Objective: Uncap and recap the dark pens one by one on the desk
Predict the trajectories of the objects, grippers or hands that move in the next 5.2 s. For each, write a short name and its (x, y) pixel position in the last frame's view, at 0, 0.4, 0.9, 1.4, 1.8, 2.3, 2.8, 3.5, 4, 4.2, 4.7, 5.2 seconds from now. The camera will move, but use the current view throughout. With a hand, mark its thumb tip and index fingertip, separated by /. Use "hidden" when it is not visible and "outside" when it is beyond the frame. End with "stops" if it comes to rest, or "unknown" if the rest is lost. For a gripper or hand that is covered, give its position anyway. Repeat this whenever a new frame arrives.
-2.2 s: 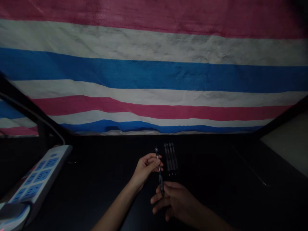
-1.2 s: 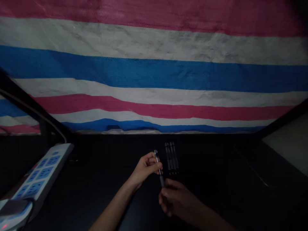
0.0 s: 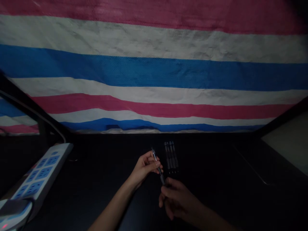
dark pen with grey grip: (159, 169) (159, 170) (159, 170) (157, 168) (157, 167) (156, 164) (159, 158) (163, 156) stops
dark pen with grey grip: (168, 158) (168, 158) (168, 158) (168, 158) (168, 158) (168, 158) (168, 158) (168, 158) (168, 158) (167, 160) (164, 166) (161, 174)
left hand: (162, 162)/(159, 161) (162, 163)/(159, 161) (159, 160)/(161, 156) (158, 157)/(155, 145) (157, 156)/(153, 143) (155, 154)/(151, 142) (157, 157)/(159, 147) (161, 167)/(169, 164) (161, 167)/(169, 164) (160, 163)/(166, 158) (157, 153)/(160, 156) (160, 157)/(162, 160)
right hand: (161, 184)/(160, 188) (161, 183)/(160, 190) (163, 179)/(159, 195) (166, 197)/(168, 202) (166, 196)/(169, 202) (166, 196)/(169, 202) (166, 194)/(168, 200) (170, 172)/(166, 172) (169, 172)/(165, 174) (174, 171)/(168, 170) (171, 182)/(174, 180) (161, 184)/(156, 192)

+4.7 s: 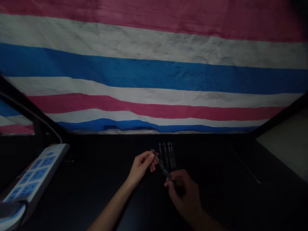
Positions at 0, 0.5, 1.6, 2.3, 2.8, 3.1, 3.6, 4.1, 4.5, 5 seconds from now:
dark pen with grey grip: (162, 166) (159, 175) (160, 171) (158, 171) (158, 171) (157, 171) (157, 173) (156, 178) (158, 172) (159, 172)
left hand: (155, 154)/(158, 157) (158, 158)/(160, 161) (155, 154)/(159, 158) (155, 153)/(159, 158) (154, 152)/(159, 157) (154, 153)/(158, 156) (153, 152)/(157, 155) (145, 147)/(147, 148) (155, 155)/(156, 157) (156, 158)/(157, 159)
right hand: (169, 182)/(172, 180) (159, 185)/(154, 193) (164, 174)/(157, 189) (161, 182)/(158, 187) (162, 180)/(159, 187) (161, 183)/(157, 190) (158, 192)/(161, 193) (158, 198)/(163, 196) (159, 195)/(164, 192) (162, 178)/(156, 187)

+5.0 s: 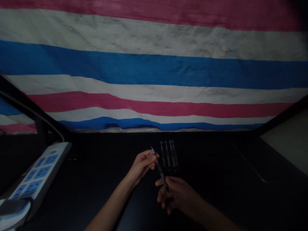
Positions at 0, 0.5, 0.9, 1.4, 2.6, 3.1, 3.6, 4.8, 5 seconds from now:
dark pen with grey grip: (160, 170) (160, 168) (160, 167) (160, 168) (157, 167) (158, 167) (158, 166) (162, 156) (162, 156)
left hand: (157, 156)/(159, 157) (156, 155)/(159, 155) (157, 154)/(159, 155) (157, 156)/(159, 157) (158, 156)/(153, 142) (157, 156)/(153, 143) (157, 155)/(153, 144) (164, 173)/(169, 161) (164, 172)/(168, 164)
right hand: (164, 176)/(158, 185) (161, 181)/(162, 184) (161, 182)/(163, 185) (163, 179)/(159, 190) (171, 188)/(164, 193) (171, 189)/(164, 193) (172, 188)/(164, 193) (174, 177)/(165, 176) (170, 174)/(164, 175)

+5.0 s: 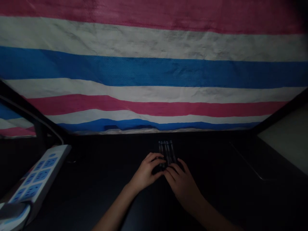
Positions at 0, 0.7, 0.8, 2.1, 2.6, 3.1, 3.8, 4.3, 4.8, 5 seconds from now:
dark pen with grey grip: (168, 156) (167, 155) (167, 155) (167, 154) (167, 154) (168, 157) (159, 163) (159, 167) (160, 168) (159, 165)
left hand: (163, 172)/(167, 163) (162, 170)/(168, 162) (162, 171)/(168, 162) (164, 173)/(167, 164) (163, 173)/(167, 164) (163, 173)/(167, 164) (150, 149)/(155, 151) (154, 152)/(157, 156) (154, 152)/(157, 157) (155, 153)/(157, 154)
right hand: (169, 173)/(164, 174) (167, 172)/(162, 170) (167, 172)/(162, 170) (171, 166)/(167, 166) (171, 169)/(165, 165) (171, 168)/(170, 173) (168, 179)/(166, 166) (162, 178)/(160, 192) (159, 181)/(162, 190) (162, 176)/(158, 182)

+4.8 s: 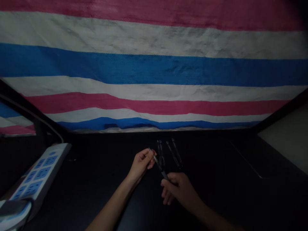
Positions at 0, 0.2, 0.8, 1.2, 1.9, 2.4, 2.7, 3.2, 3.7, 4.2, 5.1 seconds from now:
dark pen with grey grip: (159, 166) (158, 164) (157, 168) (157, 169) (157, 169) (158, 169) (156, 169) (158, 170) (158, 171) (158, 174) (159, 169)
left hand: (154, 150)/(156, 155) (154, 151)/(156, 152) (154, 150)/(154, 156) (155, 152)/(155, 157) (156, 152)/(156, 156) (156, 151)/(157, 156) (156, 151)/(156, 157) (157, 152)/(157, 156) (152, 149)/(152, 153) (147, 145)/(146, 149) (156, 155)/(153, 155)
right hand: (159, 179)/(161, 187) (161, 174)/(157, 180) (161, 178)/(159, 185) (160, 183)/(159, 181) (160, 180)/(159, 181) (161, 181)/(159, 187) (161, 181)/(157, 180) (160, 185)/(155, 186) (160, 194)/(165, 188) (160, 197)/(166, 189) (163, 173)/(159, 184)

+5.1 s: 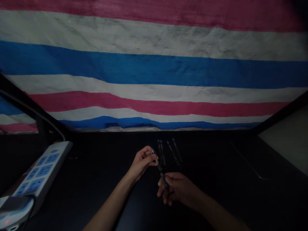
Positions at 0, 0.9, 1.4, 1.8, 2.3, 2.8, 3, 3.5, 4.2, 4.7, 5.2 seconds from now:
dark pen with grey grip: (160, 169) (159, 167) (160, 166) (159, 167) (159, 166) (161, 163) (157, 164) (157, 163) (156, 162) (157, 156) (158, 156)
left hand: (157, 155)/(154, 155) (156, 155)/(155, 154) (156, 155)/(153, 154) (155, 156)/(154, 155) (156, 158)/(155, 155) (157, 158)/(159, 150) (158, 155)/(157, 141) (158, 154)/(154, 141) (156, 152)/(151, 142) (158, 144)/(152, 135) (159, 148)/(156, 139)
right hand: (164, 173)/(159, 184) (163, 173)/(160, 183) (162, 177)/(165, 186) (163, 177)/(166, 187) (162, 176)/(162, 191) (167, 167)/(161, 184) (166, 170)/(164, 181) (166, 179)/(170, 190) (166, 180)/(169, 191) (168, 178)/(168, 189) (168, 176)/(171, 188)

